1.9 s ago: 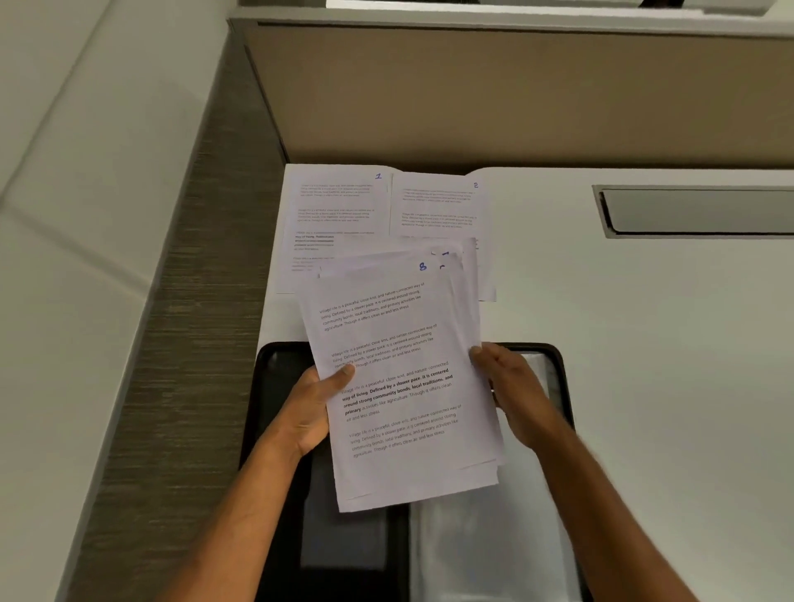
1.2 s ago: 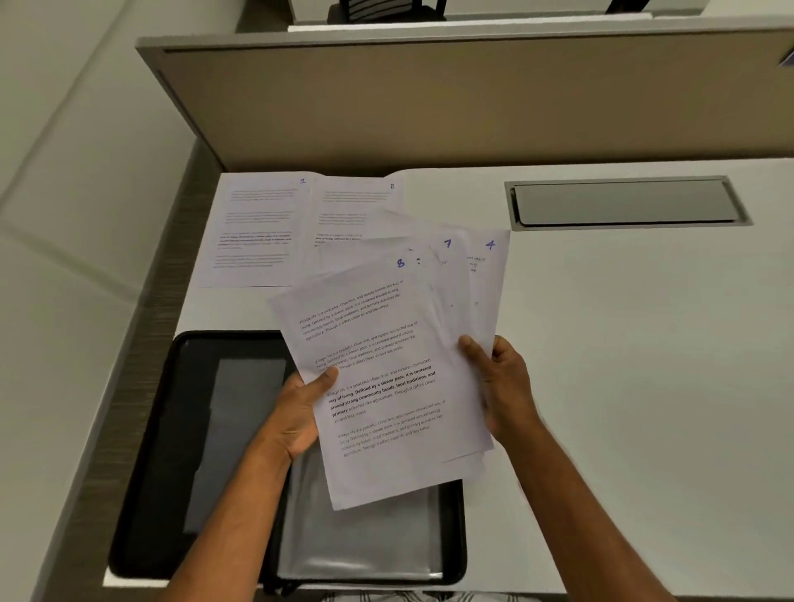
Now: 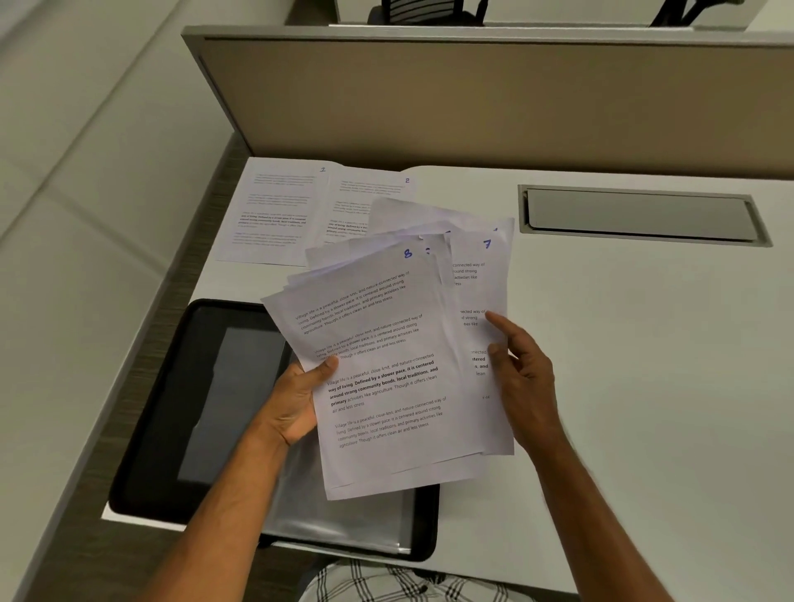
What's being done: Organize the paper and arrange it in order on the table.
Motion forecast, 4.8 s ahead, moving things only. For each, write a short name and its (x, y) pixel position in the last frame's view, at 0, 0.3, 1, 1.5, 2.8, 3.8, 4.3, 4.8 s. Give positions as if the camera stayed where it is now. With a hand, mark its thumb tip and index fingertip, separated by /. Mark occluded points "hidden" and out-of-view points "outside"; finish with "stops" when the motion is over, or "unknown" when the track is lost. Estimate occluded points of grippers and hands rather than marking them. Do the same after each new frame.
printed sheet numbered 3: hidden hidden hidden (505, 317) (463, 248) (469, 212) stops
printed sheet numbered 4: (434, 216) (434, 221) (514, 282) (480, 227) (383, 207) (390, 203) (433, 261) (451, 316)
printed sheet numbered 7: (480, 329) (480, 332) (483, 315) (478, 298) (379, 209) (384, 201) (421, 257) hidden
printed sheet numbered 8: (378, 362) (375, 368) (384, 372) (390, 368) (335, 299) (339, 295) (360, 330) (371, 356)
left hand: (336, 365)/(346, 344) (331, 370)/(342, 346) (340, 372)/(351, 349) (351, 372)/(362, 351) (298, 290)/(302, 282) (306, 289)/(311, 280) (321, 325)/(328, 314) (334, 344)/(342, 332)
right hand: (495, 348)/(490, 315) (491, 350)/(509, 305) (491, 342)/(485, 331) (483, 335)/(516, 356) (496, 231)/(515, 228) (437, 244)/(452, 233) (438, 311)/(432, 319) (462, 339)/(470, 360)

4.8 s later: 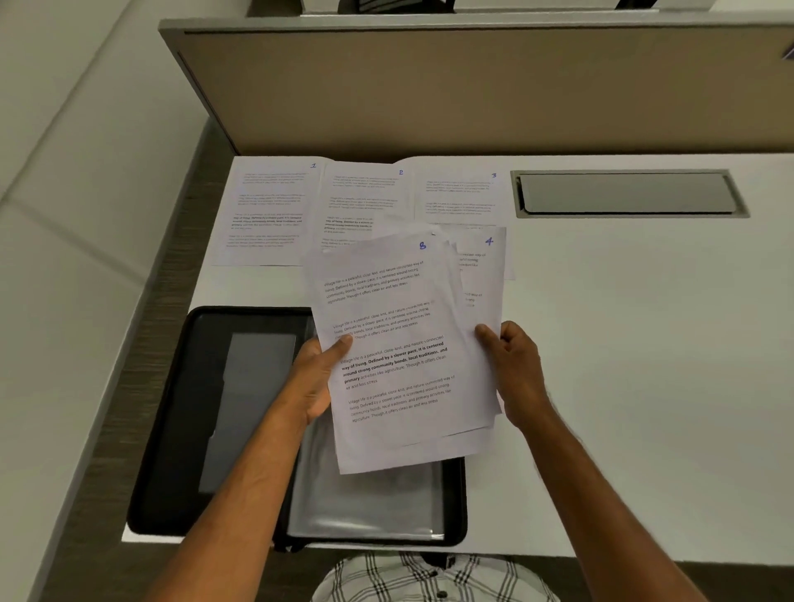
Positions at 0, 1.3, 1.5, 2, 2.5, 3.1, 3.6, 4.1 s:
printed sheet numbered 4: (478, 304) (581, 225) (585, 223) (577, 212) (596, 202) stops
printed sheet numbered 5: hidden hidden hidden hidden hidden (564, 282) (618, 280) (694, 292)
printed sheet numbered 7: hidden hidden hidden hidden hidden (582, 303) (638, 303) (711, 306)
printed sheet numbered 8: (391, 350) (493, 311) (497, 308) (502, 308) (514, 312) (482, 340) (508, 327) (587, 336)
printed sheet numbered 9: hidden hidden hidden hidden hidden hidden (590, 307) (666, 312)
left hand: (352, 342)/(359, 329) (455, 300)/(453, 292) (459, 296)/(458, 289) (465, 296)/(462, 290) (475, 307)/(473, 297) (448, 372)/(451, 358) (472, 364)/(471, 344) (550, 374)/(547, 352)
right hand: (480, 327)/(490, 347) (588, 244)/(606, 224) (557, 274)/(572, 250) (551, 256)/(566, 234) (574, 295)/(555, 300) (566, 338)/(565, 341) (630, 337)/(619, 338) (690, 338)/(689, 328)

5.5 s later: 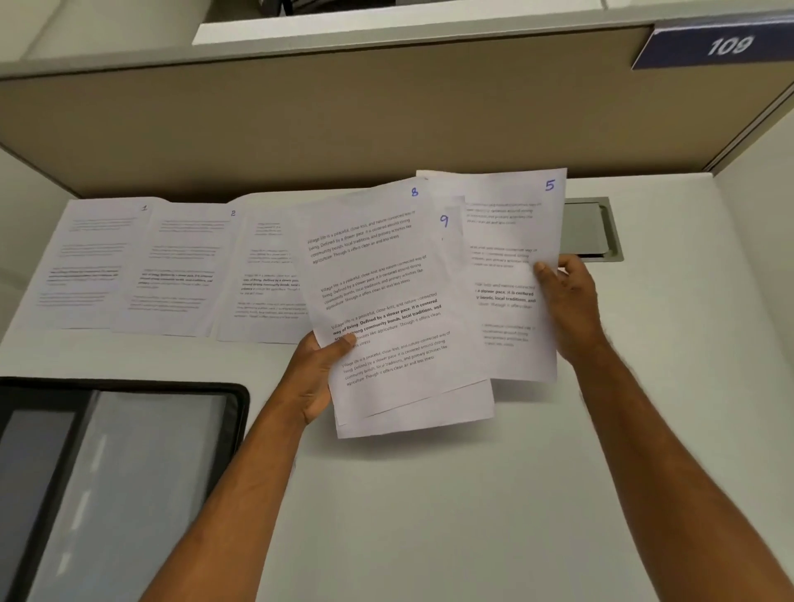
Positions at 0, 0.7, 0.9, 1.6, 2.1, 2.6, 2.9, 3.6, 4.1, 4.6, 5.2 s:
printed sheet numbered 6: hidden hidden hidden hidden hidden hidden hidden (550, 442) (626, 409) (645, 332) (650, 289)
printed sheet numbered 7: hidden hidden hidden hidden (465, 434) (439, 460) (424, 475) (513, 364) (566, 298) (568, 280) (571, 264)
printed sheet numbered 8: (387, 298) (370, 299) (369, 295) (385, 343) (339, 453) (305, 485) (301, 490) (406, 469) (484, 428) (524, 342) (497, 301)
printed sheet numbered 9: (457, 273) (434, 267) (435, 267) (471, 305) (423, 412) (397, 466) (392, 467) (496, 424) (579, 404) (608, 316) (558, 269)
left hand: (355, 339)/(357, 319) (350, 335)/(351, 313) (350, 335)/(351, 312) (351, 389)/(357, 360) (303, 490)/(315, 454) (260, 520)/(279, 485) (259, 533)/(282, 494) (360, 499)/(370, 469) (446, 455)/(448, 425) (484, 367)/(485, 348) (465, 321)/(465, 305)
right hand: (539, 262)/(542, 267) (499, 314)/(527, 284) (496, 305)/(527, 276) (518, 336)/(487, 329) (467, 443)/(451, 418) (420, 507)/(402, 482) (383, 529)/(394, 512) (531, 467)/(536, 444) (609, 406)/(609, 382) (635, 319)/(634, 302) (699, 266)/(720, 255)

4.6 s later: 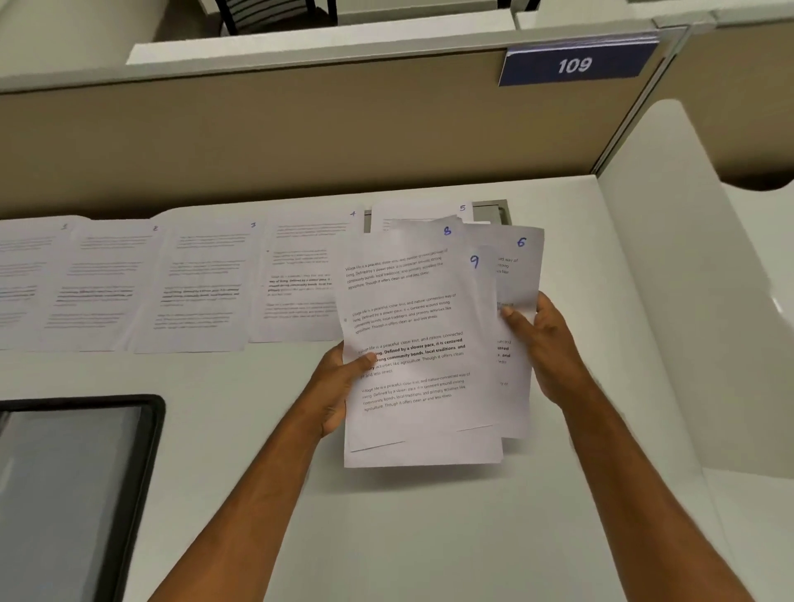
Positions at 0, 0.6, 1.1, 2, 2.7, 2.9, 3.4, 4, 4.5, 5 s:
printed sheet numbered 6: (515, 317) (541, 280) (535, 275) (536, 262) stops
printed sheet numbered 7: (439, 284) (469, 236) (467, 244) (471, 307) outside outside outside outside outside outside
printed sheet numbered 8: (412, 333) (409, 276) (403, 280) (389, 348) outside outside outside outside outside outside
printed sheet numbered 9: (484, 304) (452, 265) (445, 273) (450, 305) (346, 435) (267, 445) (131, 442) (112, 448) (102, 448) (110, 462)
left hand: (376, 358)/(380, 341) (369, 318)/(370, 303) (363, 323)/(363, 308) (354, 374)/(361, 356) (214, 526)/(233, 491) (132, 546)/(152, 512) (11, 545)/(29, 517) outside/(14, 514) outside/(6, 517) outside/(11, 531)
right hand: (503, 305)/(507, 291) (574, 256)/(593, 246) (509, 307)/(537, 280) (484, 324)/(482, 312) (382, 492)/(385, 470) (344, 511)/(347, 489) (299, 525)/(321, 495) (197, 567)/(242, 510) (157, 582)/(211, 520) (151, 586)/(202, 524)

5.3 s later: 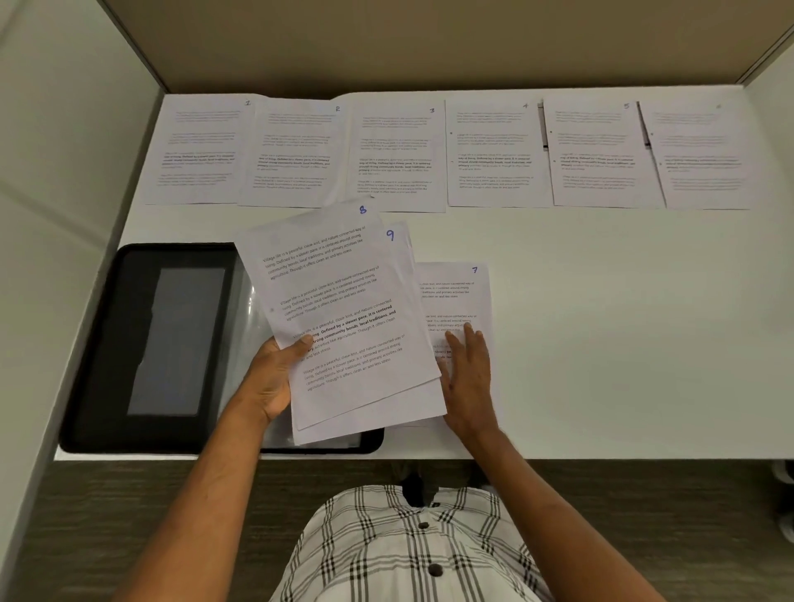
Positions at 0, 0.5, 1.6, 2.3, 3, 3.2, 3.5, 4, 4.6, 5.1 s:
printed sheet numbered 7: (447, 341) (410, 343) stops
printed sheet numbered 8: (339, 310) (389, 315) (548, 322) (542, 336) (546, 342) (528, 336) stops
printed sheet numbered 9: (402, 273) (464, 290) (428, 329) (426, 321) (437, 326) (452, 334) (506, 338) (644, 334) (688, 339) (693, 340)
printed sheet numbered 10: hidden hidden hidden hidden hidden hidden (426, 285) (530, 311) (538, 306) (545, 296)
left hand: (316, 342)/(318, 324) (370, 344)/(373, 326) (380, 326)/(386, 314) (377, 321)/(385, 309) (389, 327)/(395, 314) (406, 336)/(409, 320) (445, 330)/(445, 317) (521, 311)/(518, 306) (509, 309)/(508, 302) (515, 299)/(511, 292)
right hand: (442, 360)/(452, 335) (460, 332)/(475, 334) (611, 351)/(609, 353) (538, 381)/(573, 344) (539, 370)/(569, 343) (523, 348)/(544, 329) (547, 340)/(550, 345) (684, 331)/(675, 340) (686, 352)/(717, 322) (673, 370)/(696, 330)

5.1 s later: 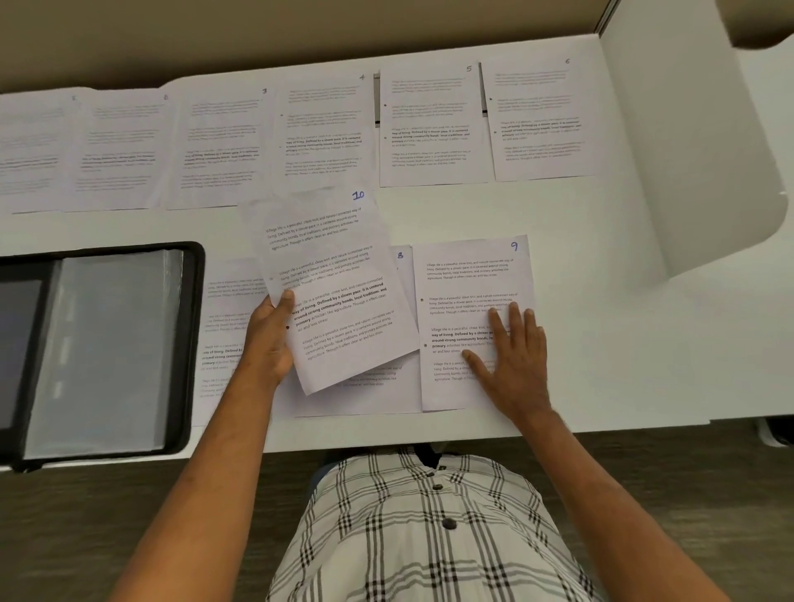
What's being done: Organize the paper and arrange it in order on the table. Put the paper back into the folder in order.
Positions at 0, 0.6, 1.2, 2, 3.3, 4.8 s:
printed sheet numbered 9: (475, 323) (477, 387) (477, 387) (482, 319) (494, 316) (322, 351)
printed sheet numbered 10: (335, 288) (459, 271) (558, 296) (583, 301) (611, 314) hidden
left hand: (293, 295)/(299, 287) (408, 269)/(414, 265) (519, 285)/(524, 279) (468, 328)/(448, 286) (475, 324)/(453, 283) (71, 371)/(45, 337)
right hand: (470, 352)/(500, 310) (548, 306)/(539, 298) (611, 342)/(621, 328) (542, 341)/(574, 308) (563, 356)/(597, 318) (150, 350)/(170, 310)

